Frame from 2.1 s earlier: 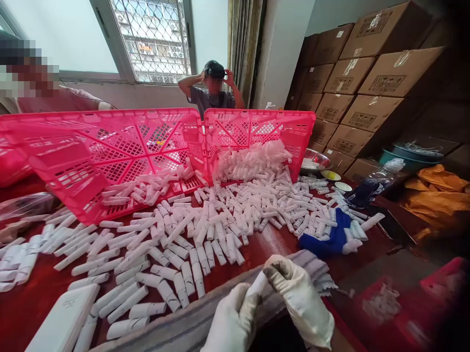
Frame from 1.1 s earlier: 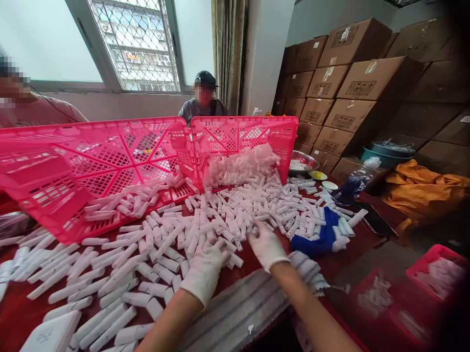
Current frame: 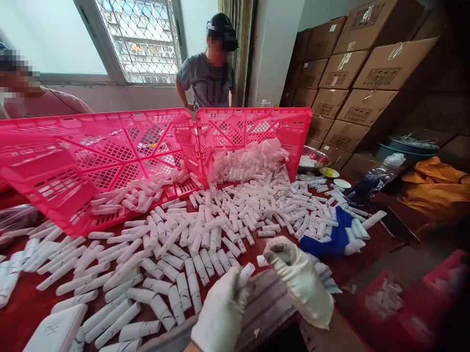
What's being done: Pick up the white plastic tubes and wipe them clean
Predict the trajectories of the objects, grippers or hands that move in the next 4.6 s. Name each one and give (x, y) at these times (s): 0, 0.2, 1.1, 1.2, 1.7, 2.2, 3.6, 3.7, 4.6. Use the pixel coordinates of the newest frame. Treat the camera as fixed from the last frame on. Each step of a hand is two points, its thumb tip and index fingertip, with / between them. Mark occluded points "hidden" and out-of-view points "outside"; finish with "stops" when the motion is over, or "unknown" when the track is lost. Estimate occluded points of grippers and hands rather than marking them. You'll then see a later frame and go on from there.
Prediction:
white plastic tube: (245, 276) (242, 280) (251, 290) (251, 288) (263, 304) hidden hidden hidden hidden
white plastic tube cap: (262, 260) (259, 276) (263, 276) (266, 272) hidden hidden hidden hidden hidden
left hand: (248, 283)/(249, 283) (251, 290)/(251, 290) (255, 299)/(255, 293) (249, 299)/(248, 285) (271, 314)/(269, 301) (244, 269)/(250, 272) (246, 283)/(248, 305) (245, 283)/(252, 313) (237, 266)/(243, 260)
right hand: (259, 253)/(262, 255) (253, 264)/(259, 270) (263, 262)/(257, 267) (267, 265)/(266, 271) (268, 286)/(269, 296) (275, 241)/(270, 234) (260, 269)/(259, 271) (257, 275)/(259, 280) (265, 238)/(260, 232)

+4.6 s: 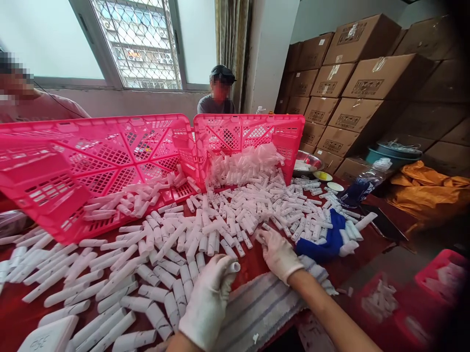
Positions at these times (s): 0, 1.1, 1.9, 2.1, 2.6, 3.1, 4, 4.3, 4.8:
white plastic tube: (231, 268) (238, 286) (249, 295) (250, 294) (250, 295) hidden hidden hidden hidden
white plastic tube cap: (260, 238) (258, 263) (267, 277) (263, 281) (263, 279) hidden hidden hidden hidden
white plastic tube: (226, 271) (226, 271) (226, 271) (226, 271) (226, 271) (225, 273) (243, 285) (244, 291) (254, 295)
white plastic tube cap: hidden hidden hidden hidden hidden hidden (261, 258) (262, 275) (268, 280)
left hand: (236, 270)/(242, 263) (244, 294)/(241, 285) (260, 310)/(257, 299) (255, 303)/(253, 294) (259, 300)/(255, 301) (223, 280)/(236, 270) (244, 286)/(244, 280) (250, 294)/(247, 288) (253, 299)/(250, 290)
right hand: (263, 242)/(258, 236) (260, 267)/(254, 255) (265, 250)/(264, 268) (251, 261)/(254, 276) (258, 278)/(259, 284) (307, 260)/(308, 269) (259, 258)/(266, 253) (263, 271)/(267, 275) (263, 254)/(257, 257)

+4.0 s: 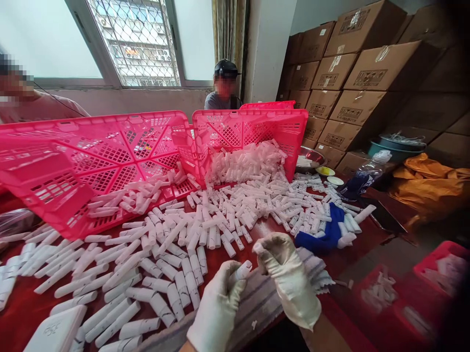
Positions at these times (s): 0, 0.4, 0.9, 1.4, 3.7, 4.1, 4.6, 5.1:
white plastic tube: (240, 274) (241, 278) (250, 282) (247, 278) hidden hidden hidden hidden
white plastic tube cap: (258, 248) (259, 264) (265, 269) (260, 264) hidden hidden hidden hidden
white plastic tube: hidden hidden hidden hidden (247, 265) (245, 270) (246, 275) (248, 284)
left hand: (243, 276)/(243, 271) (248, 283)/(246, 278) (251, 288)/(248, 279) (246, 288)/(240, 273) (240, 274)/(244, 273) (244, 275)/(241, 268) (243, 282)/(245, 290) (240, 282)/(250, 307)
right hand: (256, 249)/(263, 244) (260, 261)/(264, 265) (260, 245)/(255, 249) (259, 256)/(259, 260) (262, 240)/(262, 244) (256, 253)/(259, 256) (252, 256)/(255, 262) (256, 256)/(259, 265)

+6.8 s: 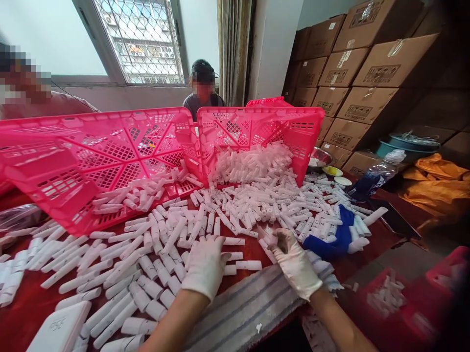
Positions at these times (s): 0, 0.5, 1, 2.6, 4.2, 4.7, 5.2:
white plastic tube: (248, 265) (254, 266) (259, 274) hidden hidden hidden hidden
white plastic tube: hidden hidden (229, 257) (231, 258) (260, 278) hidden hidden
white plastic tube: hidden hidden hidden hidden hidden (258, 249) (237, 257)
left hand: (226, 254)/(226, 244) (252, 272)/(255, 266) (257, 267)/(252, 267) (226, 264)/(227, 255) (253, 276)/(259, 291) (267, 264)/(259, 248) (245, 257)/(240, 250)
right hand: (271, 240)/(272, 234) (284, 249)/(292, 250) (288, 252)/(292, 255) unknown

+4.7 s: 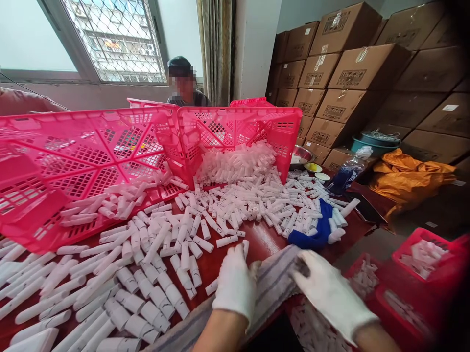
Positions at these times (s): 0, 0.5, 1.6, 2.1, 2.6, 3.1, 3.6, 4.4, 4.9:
white plastic tube: (245, 249) (222, 260) (245, 266) (245, 284) (328, 316) hidden hidden hidden hidden
white plastic tube: hidden hidden (217, 264) (217, 264) (222, 268) (214, 257) (236, 278) (252, 285) (247, 289)
left hand: (253, 264)/(246, 248) (230, 259)/(225, 252) unknown

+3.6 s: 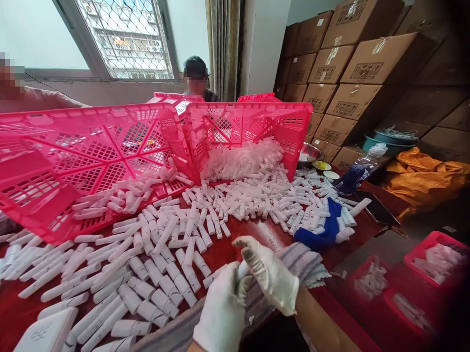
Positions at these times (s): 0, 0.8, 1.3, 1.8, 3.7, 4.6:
white plastic tube: (242, 271) (258, 278) (253, 282) hidden hidden hidden
white plastic tube: (214, 278) (214, 278) (214, 278) (225, 271) hidden hidden
left hand: (249, 275)/(250, 276) (250, 277)/(261, 305) (248, 276)/(255, 299) (221, 276)/(226, 261) (193, 277)/(210, 267) (230, 263)/(227, 243)
right hand: (245, 247)/(239, 249) (264, 259)/(263, 263) (263, 246)/(257, 253) (300, 236)/(300, 240) (295, 236)/(288, 233) (249, 231)/(254, 235)

